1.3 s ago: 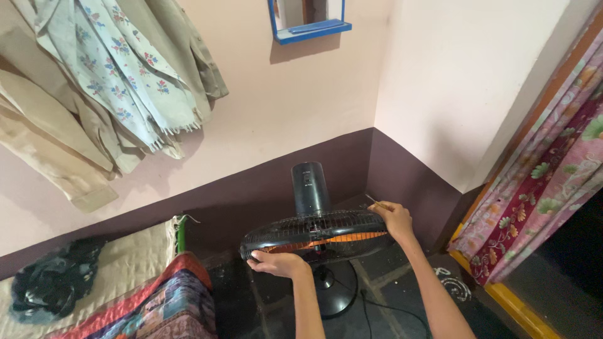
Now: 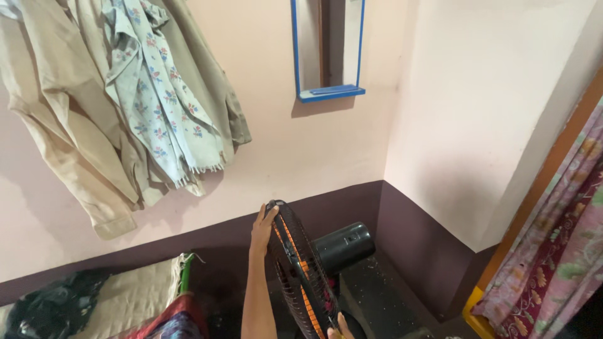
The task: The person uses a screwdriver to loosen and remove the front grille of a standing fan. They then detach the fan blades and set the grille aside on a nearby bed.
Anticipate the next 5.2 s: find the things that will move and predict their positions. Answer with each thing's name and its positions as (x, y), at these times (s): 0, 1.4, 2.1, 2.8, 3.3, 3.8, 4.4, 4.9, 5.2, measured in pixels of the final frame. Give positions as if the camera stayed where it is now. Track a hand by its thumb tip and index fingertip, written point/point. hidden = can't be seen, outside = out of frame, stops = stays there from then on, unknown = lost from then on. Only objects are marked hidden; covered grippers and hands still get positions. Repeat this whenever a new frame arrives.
black standing fan with orange blades: (311, 266) (307, 269) (332, 271) (333, 272) (334, 274) (335, 268) (335, 260) stops
yellow-handled screwdriver: hidden outside (441, 288) (436, 279) (437, 278) (416, 275) (401, 275) (388, 274) (389, 276)
left hand: (277, 209)/(266, 205) (293, 223)/(279, 209) (306, 263)/(289, 249) (302, 282)/(286, 270) (306, 286)/(289, 274) (326, 281)/(301, 264) (352, 277)/(348, 266) (351, 278)/(343, 268) (351, 277)/(343, 267)
right hand: (318, 314)/(327, 298) outside/(343, 310) (417, 288)/(416, 273) (417, 278)/(413, 261) (417, 275)/(413, 259) (396, 278)/(413, 241) (374, 276)/(376, 264) (370, 275)/(375, 274) (371, 277)/(376, 275)

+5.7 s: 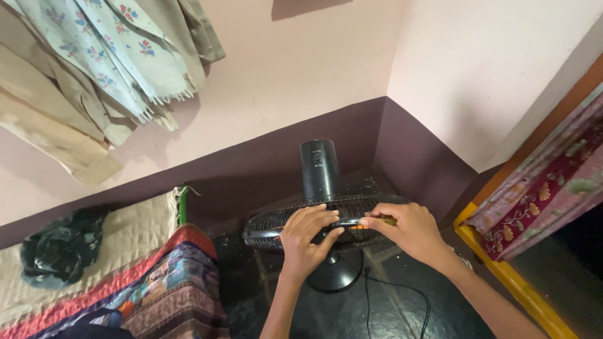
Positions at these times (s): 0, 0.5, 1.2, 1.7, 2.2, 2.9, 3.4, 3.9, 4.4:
black standing fan with orange blades: (326, 209) (327, 209) (325, 214) (330, 218) (307, 212) (295, 207) stops
yellow-handled screwdriver: (386, 220) (387, 218) (380, 196) (376, 182) (353, 246) (304, 225) (304, 232) (288, 221) (290, 221)
left hand: (341, 228)/(334, 219) (343, 228)/(336, 217) (341, 230)/(337, 217) (328, 221)/(321, 211) (250, 164)/(234, 164) (265, 159)/(255, 156) (264, 159)/(249, 155) (263, 162)/(251, 156) (264, 161)/(243, 157)
right hand: (364, 222)/(371, 221) (365, 221)/(374, 222) (362, 227)/(371, 216) (387, 189)/(397, 191) (358, 254)/(356, 250) (305, 238)/(311, 225) (310, 243)/(308, 222) (293, 235)/(291, 216) (294, 235)/(293, 216)

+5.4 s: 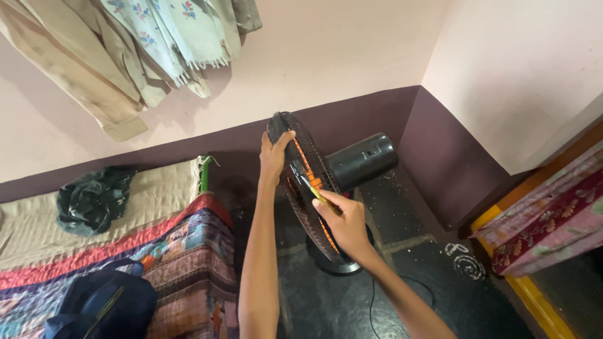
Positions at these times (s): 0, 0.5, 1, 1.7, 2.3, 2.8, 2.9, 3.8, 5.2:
yellow-handled screwdriver: (317, 194) (308, 187) (311, 188) (310, 184) (309, 186) (307, 183) (312, 184) (312, 188) (391, 137)
left hand: (291, 133)/(279, 129) (288, 133)/(277, 130) (288, 132)/(277, 128) (285, 132)/(273, 128) (289, 133)/(276, 130) (289, 132)/(275, 130) (288, 133)/(276, 130) (287, 134)/(276, 131) (291, 141)/(269, 137)
right hand: (318, 201)/(319, 191) (320, 202)/(317, 186) (311, 190)/(319, 199) (304, 200)/(320, 184) (313, 199)/(317, 187) (322, 197)/(319, 183) (306, 186)/(331, 187) (318, 193)/(322, 207) (374, 143)/(388, 145)

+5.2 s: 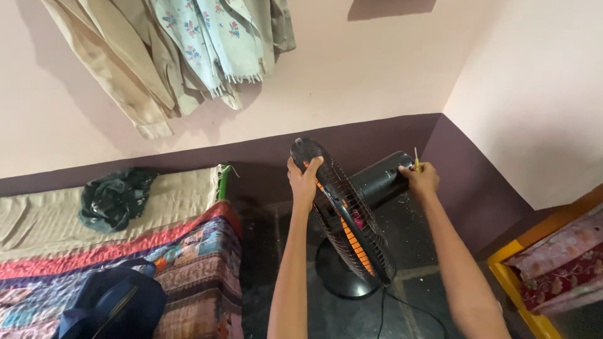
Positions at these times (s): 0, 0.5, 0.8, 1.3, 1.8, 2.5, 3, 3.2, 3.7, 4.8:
black standing fan with orange blades: (346, 207) (354, 212) (368, 223) (374, 225) (381, 228) (388, 225) (390, 228) (396, 227) (358, 215) (341, 204)
yellow-handled screwdriver: (416, 163) (414, 160) (410, 158) (408, 158) (409, 155) (446, 233) (459, 207) (458, 201) (399, 259) (360, 243)
left hand: (320, 160)/(297, 154) (323, 174)/(302, 169) (337, 200)/(298, 209) (346, 206)/(305, 216) (362, 214)/(317, 227) (360, 206)/(316, 216) (378, 213)/(330, 231) (387, 214)/(337, 234) (337, 170)/(306, 156) (321, 146)/(305, 130)
right hand: (399, 168)/(412, 171) (398, 165)/(412, 168) (397, 168)/(411, 165) (398, 170)/(410, 164) (399, 167)/(408, 161) (452, 238)/(447, 224) (467, 217)/(461, 207) (469, 210)/(461, 203) (400, 274)/(399, 261) (355, 251)/(360, 241)

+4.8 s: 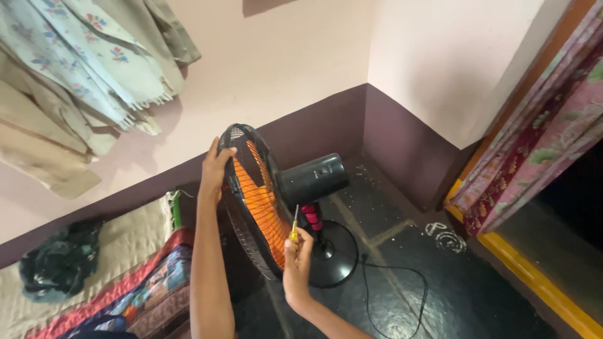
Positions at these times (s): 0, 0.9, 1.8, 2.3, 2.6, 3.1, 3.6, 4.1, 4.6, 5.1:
yellow-handled screwdriver: (294, 231) (262, 215) (269, 218) (267, 217) (262, 210) (255, 208) (261, 209) (268, 209) stops
left hand: (234, 150)/(219, 138) (238, 158)/(220, 143) (237, 157)/(219, 145) (236, 157)/(216, 146) (236, 159)/(218, 148) (236, 159)/(213, 148) (234, 161)/(211, 150) (238, 163)/(215, 154) stops
right hand: (290, 240)/(295, 229) (273, 234)/(267, 216) (273, 226)/(265, 212) (272, 228)/(265, 212) (268, 227)/(268, 207) (258, 218)/(269, 213) (265, 219)/(274, 205) (277, 210)/(279, 228) (267, 215)/(276, 205) (272, 218)/(271, 203)

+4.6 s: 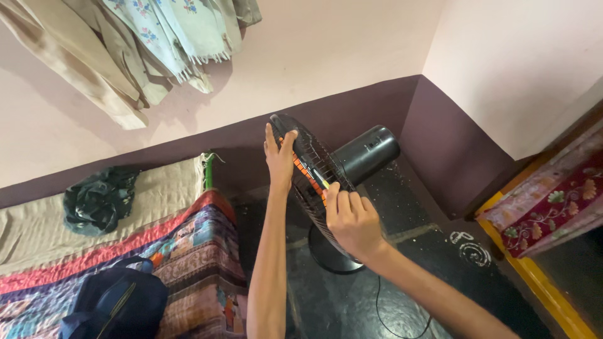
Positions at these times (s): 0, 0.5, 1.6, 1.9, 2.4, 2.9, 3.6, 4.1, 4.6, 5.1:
left hand: (294, 136)/(269, 125) (295, 134)/(272, 124) (299, 134)/(290, 124) (295, 135)/(271, 125) (295, 135)/(272, 125) (296, 134)/(274, 124) (297, 136)/(273, 126) (296, 139)/(272, 129) (296, 139)/(271, 128) (300, 139)/(277, 129)
right hand: (328, 193)/(338, 185) (331, 197)/(333, 181) (332, 201)/(334, 180) (330, 196)/(329, 179) (334, 196)/(337, 183) (334, 199)/(337, 187) (337, 198)/(345, 190) (345, 198)/(342, 201) (332, 189)/(341, 196) (334, 190)/(343, 184)

